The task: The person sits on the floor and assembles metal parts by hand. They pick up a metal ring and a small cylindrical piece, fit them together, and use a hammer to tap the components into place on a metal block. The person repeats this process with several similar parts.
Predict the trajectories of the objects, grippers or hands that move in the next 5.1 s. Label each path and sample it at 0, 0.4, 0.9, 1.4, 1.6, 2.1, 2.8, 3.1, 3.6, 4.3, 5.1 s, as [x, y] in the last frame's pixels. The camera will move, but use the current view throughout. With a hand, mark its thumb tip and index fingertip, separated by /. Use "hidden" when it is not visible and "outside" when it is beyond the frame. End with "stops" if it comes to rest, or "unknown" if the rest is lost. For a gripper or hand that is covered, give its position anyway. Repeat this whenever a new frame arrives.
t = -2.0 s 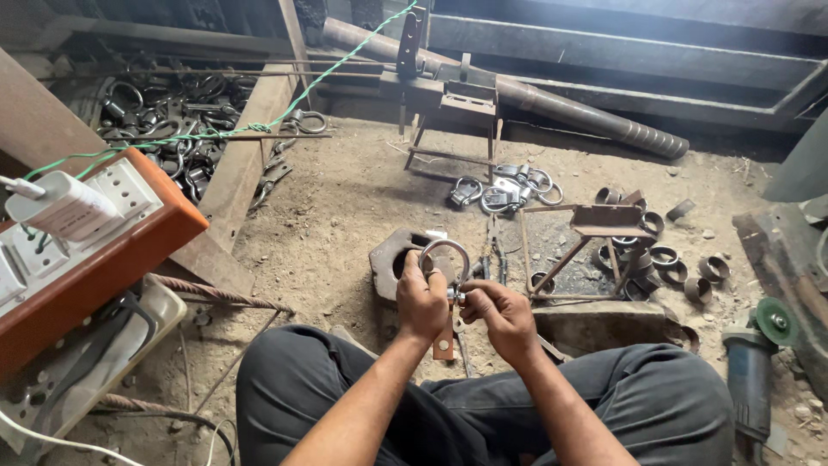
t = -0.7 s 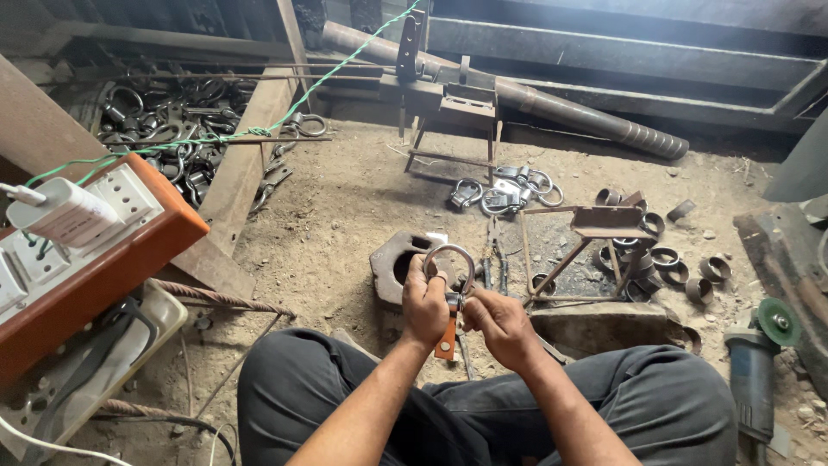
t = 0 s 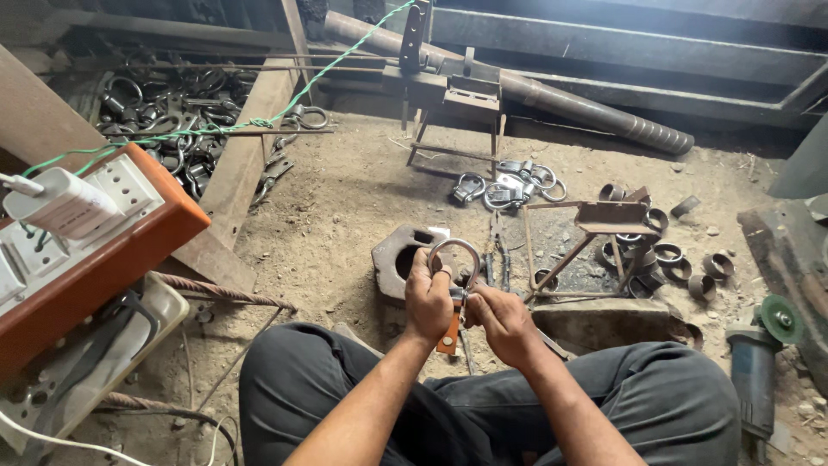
steel ring with bolted strap bracket: [454, 290] [455, 291] [461, 289] [460, 292] [459, 290] [456, 295] [454, 296] [457, 295] [453, 294] [453, 279] [437, 270]
left hand: [444, 266]/[446, 267] [445, 266]/[446, 265] [447, 270]/[448, 269] [447, 271]/[448, 269] [446, 270]/[447, 267] [427, 248]/[443, 275] [419, 248]/[441, 262] [432, 249]/[445, 277] [423, 250]/[441, 270] [417, 238]/[436, 260] [409, 238]/[415, 239]
right hand: [471, 295]/[470, 312] [475, 294]/[472, 304] [477, 287]/[471, 316] [475, 294]/[468, 315] [475, 299]/[469, 308] [474, 295]/[468, 316] [474, 297]/[472, 310] [476, 292]/[472, 317] [472, 296]/[474, 318] [484, 293]/[484, 307] [475, 334]/[484, 324]

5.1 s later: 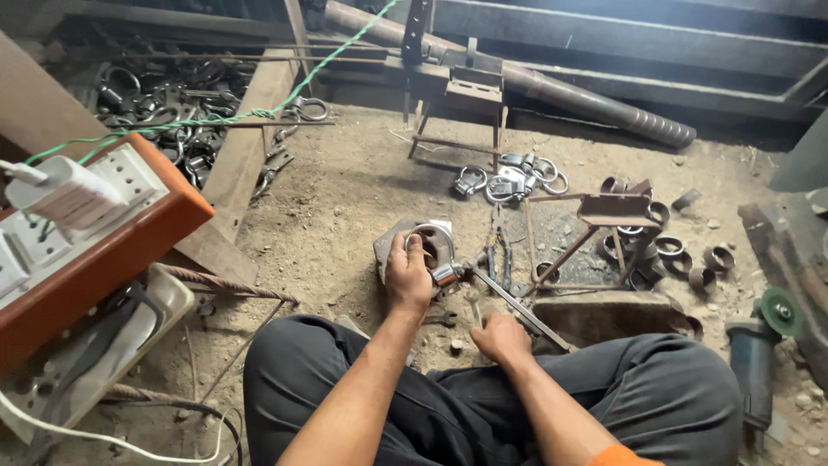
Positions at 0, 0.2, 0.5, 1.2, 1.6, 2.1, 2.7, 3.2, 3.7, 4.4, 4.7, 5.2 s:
steel ring with bolted strap bracket: [441, 265] [434, 266] [436, 276] [449, 295] [449, 285] [438, 272] [441, 276] [436, 277] [437, 272] [438, 270] [439, 276] [455, 268]
small open-end wrench: [477, 315] [493, 283] [502, 274] [483, 299] [483, 300] [468, 296] [466, 319] [469, 299] [461, 297] [471, 304] [475, 297] [495, 292]
left hand: [414, 233]/[420, 234] [410, 235]/[413, 238] [418, 234]/[428, 245] [449, 252]/[463, 262] [437, 240]/[450, 247] [406, 230]/[425, 241] [419, 240]/[430, 247] [413, 233]/[425, 246] [410, 230]/[425, 238] [417, 234]/[429, 241] [413, 230]/[426, 243] [431, 235]/[436, 249]
right hand: [477, 330]/[485, 320] [495, 291]/[493, 296] [504, 273]/[487, 262] [478, 308]/[474, 293] [475, 302]/[469, 293] [468, 295]/[455, 289] [468, 306]/[453, 293] [468, 303]/[465, 290] [462, 297]/[446, 285] [454, 314]/[454, 289] [455, 304]/[454, 314] [471, 300]/[470, 300]

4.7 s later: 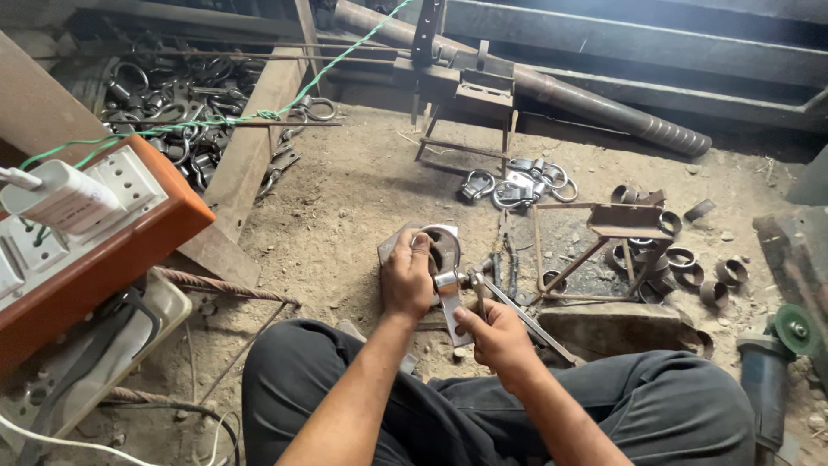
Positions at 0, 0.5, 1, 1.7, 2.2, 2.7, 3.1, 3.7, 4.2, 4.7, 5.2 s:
steel ring with bolted strap bracket: [445, 281] [462, 274] [455, 282] [453, 296] [451, 280] [439, 286] [470, 286] [496, 289] [453, 284] [472, 275] [452, 265]
small open-end wrench: [481, 303] [502, 298] [504, 294] [476, 311] [472, 333] [479, 317] [503, 305] [528, 294] [518, 298] [533, 300] [635, 292]
left hand: [419, 235]/[432, 248] [437, 240]/[442, 254] [439, 247]/[458, 260] [434, 250]/[445, 265] [416, 246]/[435, 263] [412, 226]/[426, 248] [487, 276]/[466, 278] [511, 321]/[483, 307] [411, 247]/[413, 248] [476, 283]/[483, 264] [459, 267]/[462, 263]
right hand: [461, 310]/[460, 321] [477, 307]/[477, 306] [488, 312]/[477, 305] [471, 312]/[472, 301] [474, 306]/[451, 309] [457, 327]/[457, 329] [484, 310]/[482, 314] [508, 295]/[502, 303] [489, 311]/[486, 320] [509, 303]/[497, 302] [635, 285]/[615, 279]

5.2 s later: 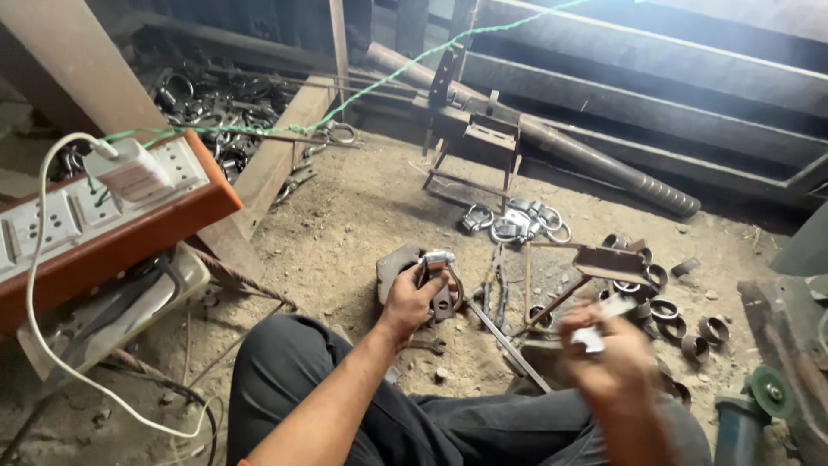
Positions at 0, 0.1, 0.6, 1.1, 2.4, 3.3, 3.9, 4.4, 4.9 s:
steel ring with bolted strap bracket: [439, 274] [438, 278] [457, 302] [450, 311] [460, 301] [472, 305] [465, 292] [461, 307] [471, 296]
small open-end wrench: [603, 315] [734, 284] [636, 288] [559, 291] [497, 305] [508, 305] [503, 303] [499, 304] [511, 303]
left hand: [445, 276]/[448, 273] [446, 279]/[451, 272] [466, 313]/[470, 294] [461, 312]/[462, 287] [446, 274]/[461, 297] [475, 298]/[475, 280] [470, 292]/[475, 290] [452, 270]/[467, 292] [474, 299]/[476, 283]
right hand: [603, 307]/[587, 301] [647, 299]/[627, 291] [534, 300]/[527, 304] [538, 308]/[526, 301] [484, 325]/[479, 327] [497, 318]/[487, 319] [488, 319]/[481, 322] [486, 322]/[479, 325] [499, 318]/[489, 320]

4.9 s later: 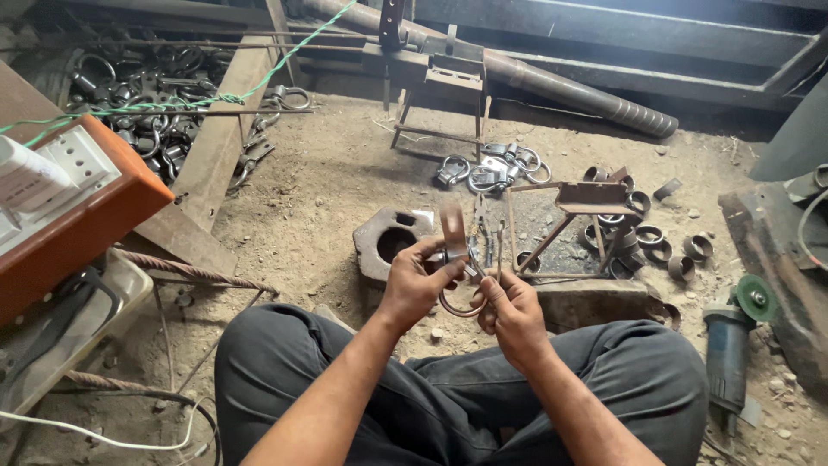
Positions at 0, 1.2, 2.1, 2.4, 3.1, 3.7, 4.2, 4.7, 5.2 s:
steel ring with bolted strap bracket: [457, 263] [471, 266] [466, 295] [511, 191] hidden hidden hidden hidden hidden
steel ring with bolted strap bracket: hidden hidden hidden hidden hidden hidden [267, 188] [265, 200] [379, 236]
small open-end wrench: [499, 264] [506, 267] hidden hidden [444, 278] stops
left hand: [460, 265]/[460, 248] [456, 286]/[476, 262] [443, 280]/[431, 263] [448, 289]/[438, 272] [423, 273]/[414, 259] [319, 212]/[301, 205] [278, 203]/[255, 198] [266, 196]/[254, 203] [349, 209]/[362, 225]
right hand: [488, 281]/[478, 285] [495, 280]/[484, 289] [479, 283]/[476, 292] [513, 225]/[507, 235] [445, 282]/[436, 256] [466, 319]/[463, 307] unknown

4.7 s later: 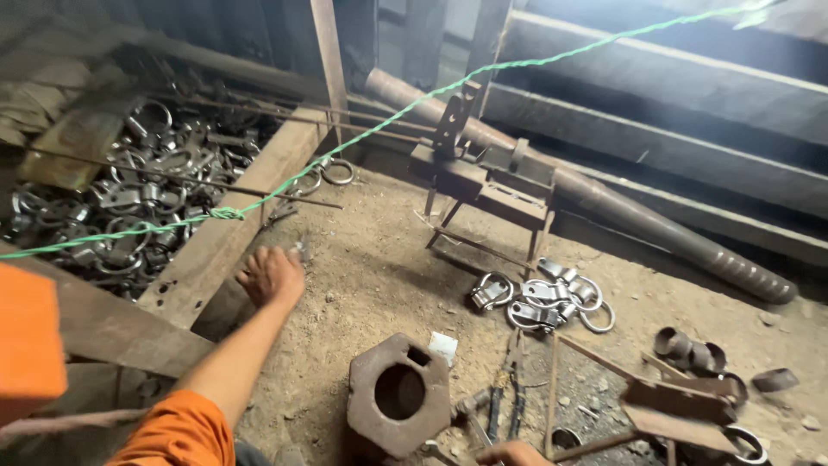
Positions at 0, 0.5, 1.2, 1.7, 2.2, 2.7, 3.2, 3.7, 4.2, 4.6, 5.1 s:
steel ring with bolted strap bracket: [292, 254] [403, 369] outside outside [437, 447] [424, 435] [409, 433] [406, 441] outside [418, 452] [411, 445]
left hand: [293, 251]/[280, 253] [374, 327]/[386, 349] [433, 457]/outside [452, 442]/[456, 443] [409, 382]/[426, 406] [397, 369]/[407, 404] [371, 374]/[391, 415] [377, 379]/[380, 425] [442, 400]/[451, 432] [409, 379]/[413, 416] [374, 383]/[390, 419]
right hand: [480, 458]/[484, 447] outside/[498, 427] outside outside [485, 454]/[497, 426] [501, 445]/[504, 439] outside outside outside outside outside

